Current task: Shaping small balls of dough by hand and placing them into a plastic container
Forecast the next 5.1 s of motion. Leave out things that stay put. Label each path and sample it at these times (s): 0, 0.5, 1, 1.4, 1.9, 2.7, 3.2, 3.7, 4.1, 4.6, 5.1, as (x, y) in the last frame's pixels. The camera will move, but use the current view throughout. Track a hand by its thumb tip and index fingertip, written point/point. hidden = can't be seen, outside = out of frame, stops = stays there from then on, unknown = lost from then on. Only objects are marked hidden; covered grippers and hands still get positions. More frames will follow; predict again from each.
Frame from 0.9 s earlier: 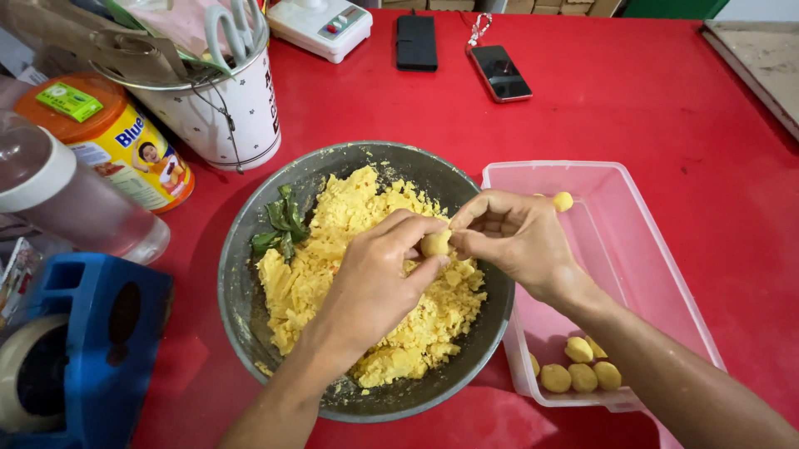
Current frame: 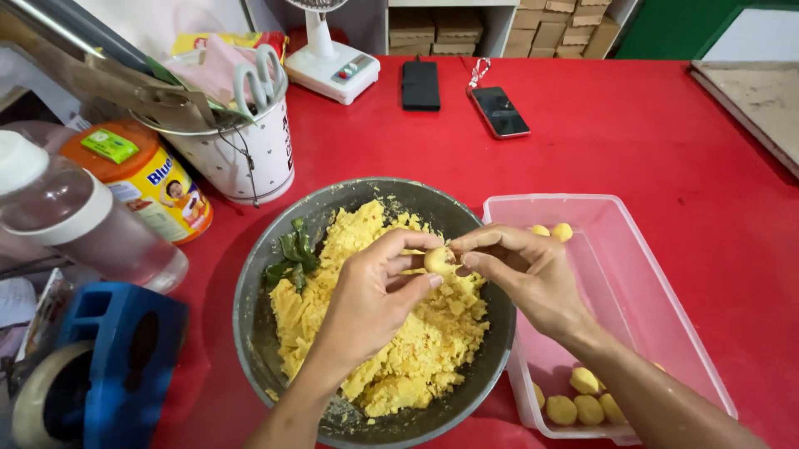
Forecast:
small yellow dough ball: (439, 261) (440, 265) (437, 273) (440, 271) (434, 277) (444, 268) (459, 278) (474, 288) (468, 286) (455, 282) (474, 283)
left hand: (439, 283)/(444, 248) (431, 284)/(443, 249) (434, 289)/(447, 256) (433, 286)/(444, 252) (429, 295)/(444, 262) (441, 284)/(449, 253) (455, 268)/(450, 242) (437, 262)/(443, 245) (425, 251)/(428, 229) stops
right hand: (463, 257)/(455, 248) (460, 270)/(457, 253) (451, 281)/(444, 276) (463, 268)/(456, 257) (455, 284)/(447, 278) (470, 225)/(428, 233) (446, 244)/(474, 319) (461, 232)/(446, 299) (451, 245)/(416, 243) (447, 256)/(418, 253) (461, 232)/(447, 293)

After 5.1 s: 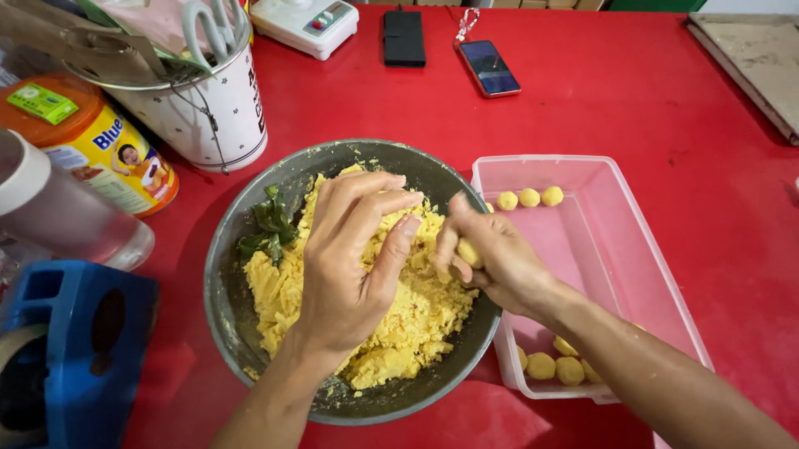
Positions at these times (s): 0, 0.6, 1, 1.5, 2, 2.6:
small yellow dough ball: (468, 252) (466, 243) (452, 242) (457, 254) (472, 257) (450, 245)
left hand: (413, 218)/(417, 201) (415, 222)/(419, 209) (411, 220)/(418, 206) (409, 220)/(418, 204) (413, 218)/(416, 204) (451, 271)/(435, 224)
right hand: (453, 197)/(439, 263) (449, 210)/(455, 251) (466, 187)/(424, 250) (435, 226)/(434, 244) (446, 205)/(403, 202) (444, 220)/(408, 197)

